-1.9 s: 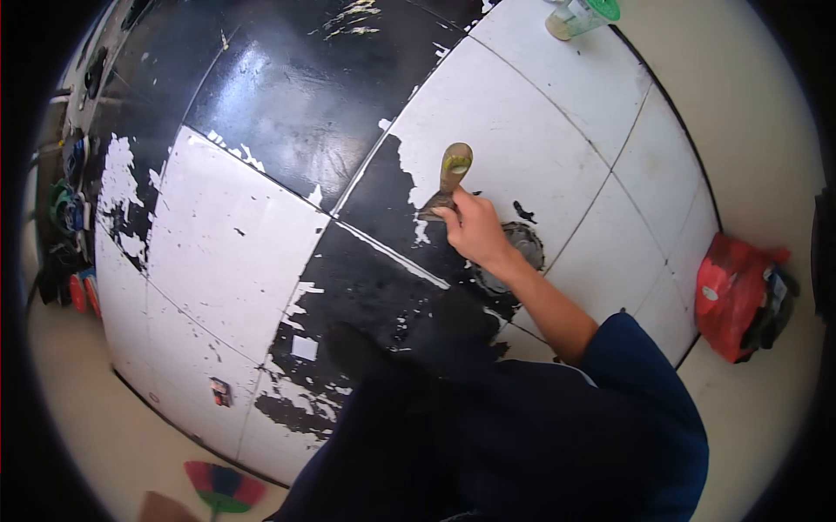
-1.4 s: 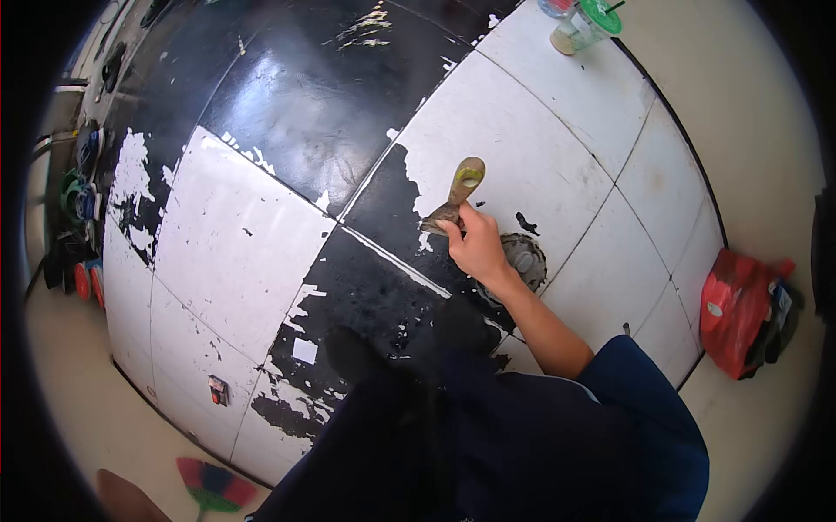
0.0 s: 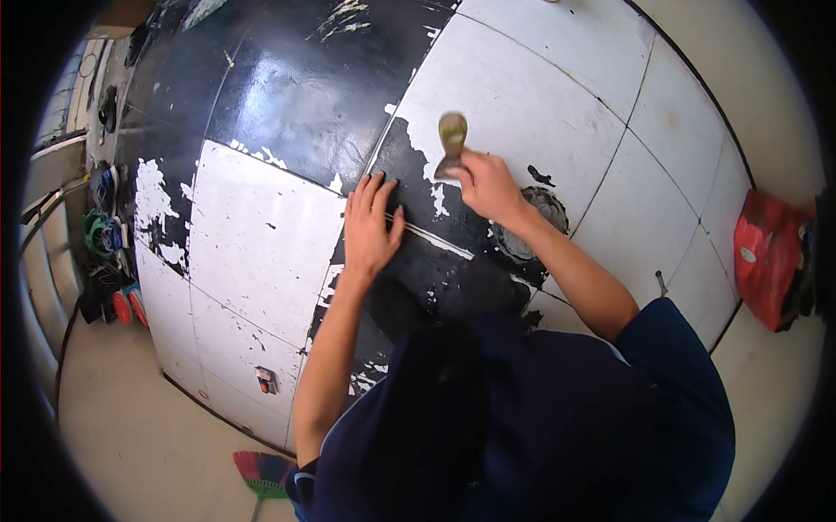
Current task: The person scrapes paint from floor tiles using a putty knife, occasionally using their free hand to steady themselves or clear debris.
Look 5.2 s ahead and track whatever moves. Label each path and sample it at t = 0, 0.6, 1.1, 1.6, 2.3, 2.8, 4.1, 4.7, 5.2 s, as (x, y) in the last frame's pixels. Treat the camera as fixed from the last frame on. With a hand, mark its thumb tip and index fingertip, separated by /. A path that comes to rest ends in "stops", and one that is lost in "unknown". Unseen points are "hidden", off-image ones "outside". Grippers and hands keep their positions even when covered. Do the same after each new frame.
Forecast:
putty knife with yellow-green handle: (452, 149) (472, 143) (468, 136) (474, 131) (460, 129) (459, 128) (458, 139) (456, 147) (473, 123)
left hand: (398, 209)/(392, 182) (406, 238)/(399, 210) (403, 238)/(398, 210) unknown

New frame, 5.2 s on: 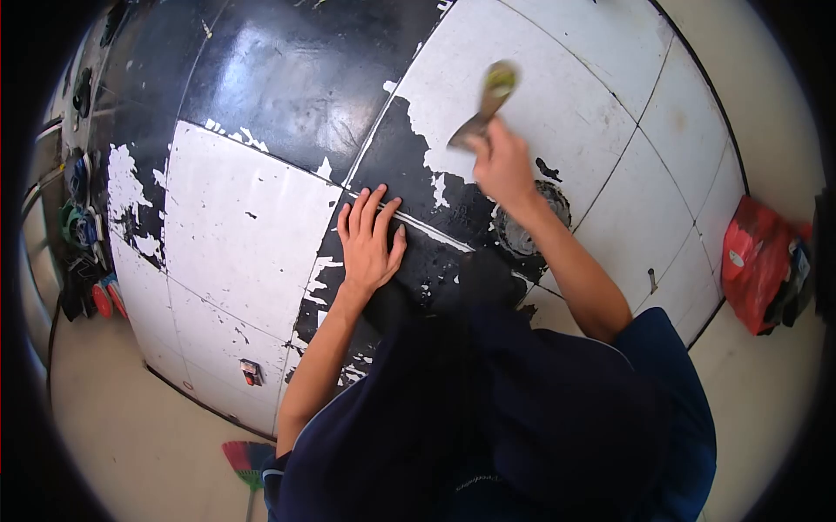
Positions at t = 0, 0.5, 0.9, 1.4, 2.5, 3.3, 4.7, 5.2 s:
putty knife with yellow-green handle: (486, 110) (485, 108) (451, 132) (461, 121) (431, 142) (446, 132) (451, 133) (475, 125)
right hand: (467, 143)/(472, 140) (463, 146)/(466, 137) (456, 158)/(455, 146) (457, 144)/(461, 137) (446, 154)/(446, 143) (457, 150)/(453, 137) (462, 151)/(462, 140) (472, 148)/(471, 149)

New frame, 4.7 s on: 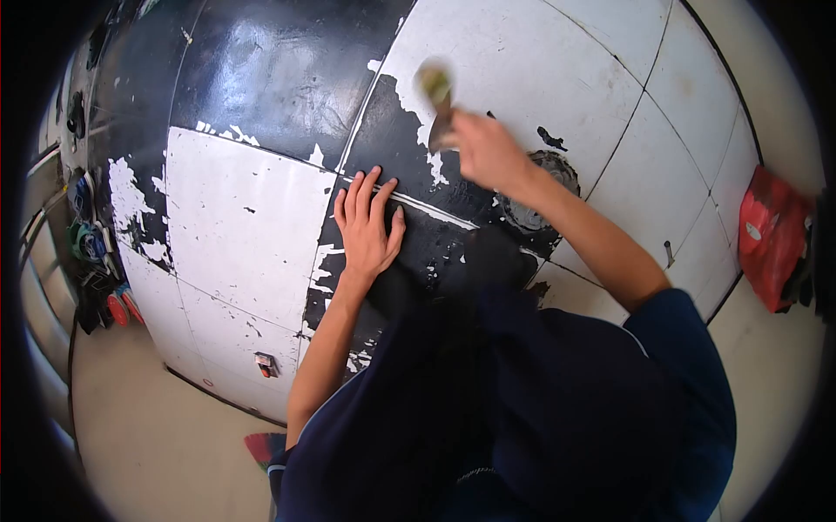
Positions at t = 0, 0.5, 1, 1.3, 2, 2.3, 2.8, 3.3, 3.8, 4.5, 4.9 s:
putty knife with yellow-green handle: (441, 107) (465, 96) (509, 84) (593, 76) (540, 134) (549, 159) (546, 163) (502, 115) (485, 101) (471, 85) (450, 100)
right hand: (454, 124)/(453, 113) (464, 121)/(464, 122) (489, 110)/(496, 104) (550, 82)/(558, 84) (509, 158)/(510, 147) (516, 180)/(519, 161) (504, 187)/(517, 169) (471, 152)/(479, 124) (454, 136)/(467, 111) (450, 133)/(459, 116) (446, 138)/(456, 123)

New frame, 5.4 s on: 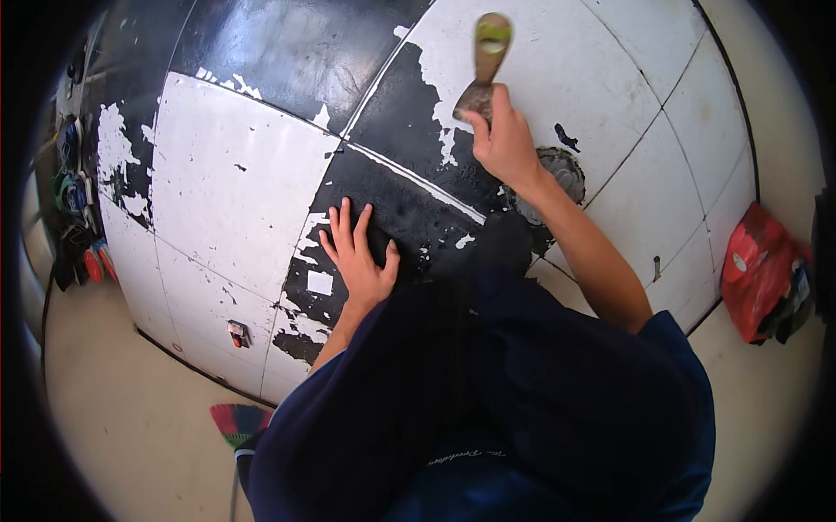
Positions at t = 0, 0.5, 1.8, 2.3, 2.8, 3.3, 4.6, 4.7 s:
putty knife with yellow-green handle: (485, 73) (492, 68) (454, 99) (473, 77) (483, 82) (482, 79) (465, 80) (450, 86)

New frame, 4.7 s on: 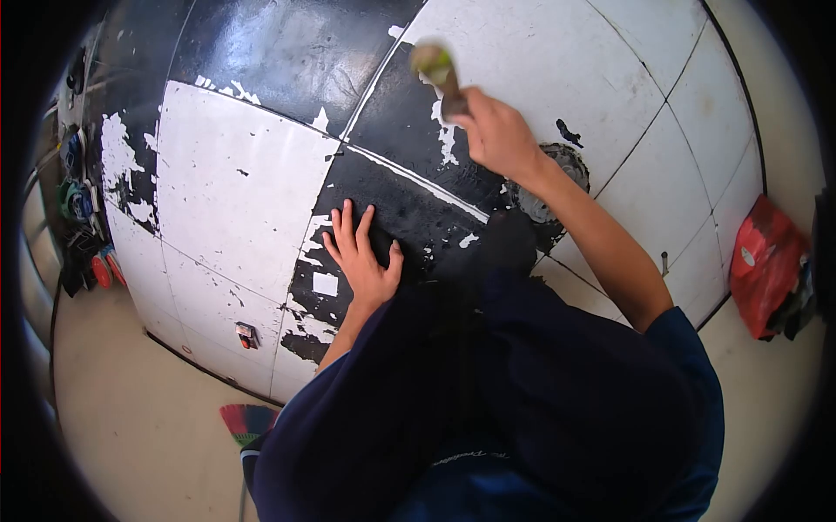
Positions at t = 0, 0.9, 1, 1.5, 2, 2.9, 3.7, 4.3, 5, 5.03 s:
putty knife with yellow-green handle: (447, 85) (440, 100) (448, 86) (457, 74) (458, 80) (444, 91) (470, 57) (441, 118) (455, 97) (441, 120)
right hand: (459, 112)/(467, 98) (454, 120)/(457, 103) (453, 116)/(457, 99) (454, 115)/(457, 97) (450, 119)/(457, 105) (456, 119)/(458, 101) (458, 114)/(458, 95) (457, 124)/(460, 110) (460, 127)/(460, 108) (457, 135)/(455, 116)

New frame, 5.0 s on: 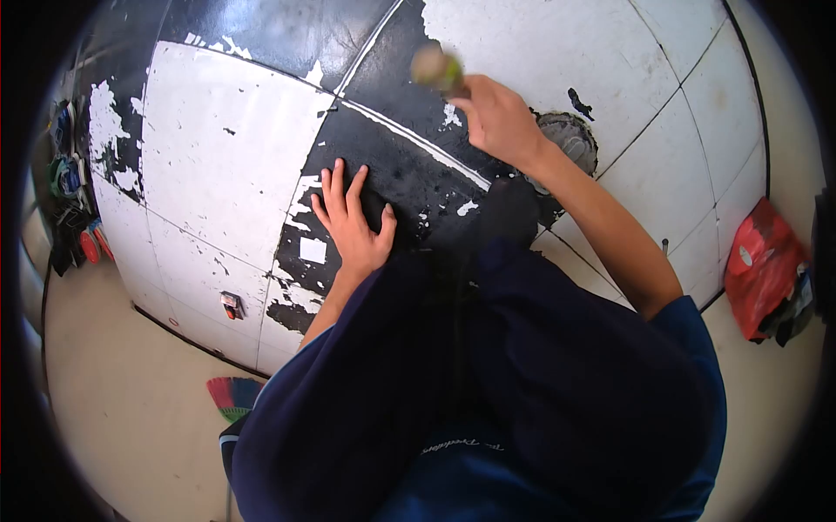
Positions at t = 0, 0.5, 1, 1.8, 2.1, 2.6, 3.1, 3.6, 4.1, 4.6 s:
putty knife with yellow-green handle: (447, 77) (446, 79) (463, 67) (492, 52) (589, 86) (579, 149) (575, 148) (528, 66) (501, 54) (492, 54)
right hand: (463, 93)/(462, 73) (458, 87)/(467, 71) (465, 89)/(466, 69) (472, 83)/(485, 68) (532, 92)/(550, 83) (526, 160)/(545, 139) (524, 158)/(542, 141) (475, 101)/(501, 85) (462, 90)/(477, 71) (464, 92)/(472, 74)

